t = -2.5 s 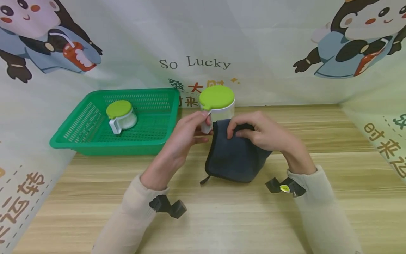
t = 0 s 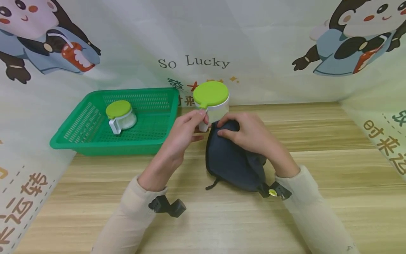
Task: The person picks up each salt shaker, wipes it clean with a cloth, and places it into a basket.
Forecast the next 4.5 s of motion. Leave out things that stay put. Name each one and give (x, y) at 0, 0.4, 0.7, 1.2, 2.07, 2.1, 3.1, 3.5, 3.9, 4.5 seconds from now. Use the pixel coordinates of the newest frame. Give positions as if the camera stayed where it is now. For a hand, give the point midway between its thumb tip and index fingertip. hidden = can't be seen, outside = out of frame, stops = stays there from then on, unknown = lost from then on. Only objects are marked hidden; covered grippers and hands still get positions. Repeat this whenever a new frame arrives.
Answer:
dark blue-gray cloth: (235, 158) (237, 156) (233, 149) (238, 151) (241, 146) (240, 146) (242, 124) (243, 126) (245, 129) (245, 118)
right hand: (212, 129) (214, 128) (217, 124) (220, 124) (226, 119) (226, 119) (234, 101) (232, 105) (231, 108) (236, 100)

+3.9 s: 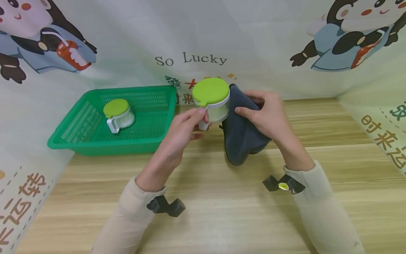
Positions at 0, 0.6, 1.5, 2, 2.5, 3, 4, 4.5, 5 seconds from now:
salt shaker with green lid: (211, 100) (215, 103) (220, 104) (223, 106) (240, 125) (243, 129) (250, 145) (258, 150) (258, 148)
dark blue-gray cloth: (243, 126) (243, 115) (243, 109) (248, 108) (248, 97) (247, 99) (235, 117) (239, 122) (253, 116)
left hand: (202, 118) (203, 119) (202, 119) (202, 121) (205, 131) (207, 133) (211, 142) (219, 146) (219, 143)
right hand: (229, 105) (234, 97) (234, 98) (239, 96) (242, 100) (242, 103) (234, 116) (235, 122) (244, 114)

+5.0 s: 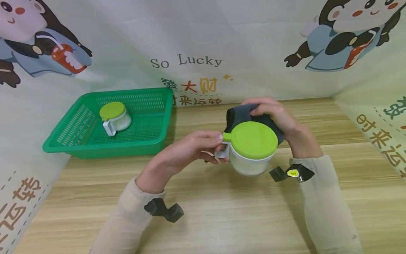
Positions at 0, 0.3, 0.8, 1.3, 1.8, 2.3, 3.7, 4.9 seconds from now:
salt shaker with green lid: (252, 148) (246, 138) (236, 126) (225, 117) (214, 110) (192, 99) (146, 112) (144, 115)
dark blue-gray cloth: (248, 116) (268, 116) (263, 117) (252, 114) (240, 122) (228, 127) (246, 110) (246, 134)
left hand: (214, 144) (208, 139) (201, 130) (197, 126) (194, 121) (178, 112) (139, 110) (140, 124)
right hand: (239, 114) (248, 107) (246, 99) (238, 98) (229, 104) (226, 99) (245, 92) (241, 114)

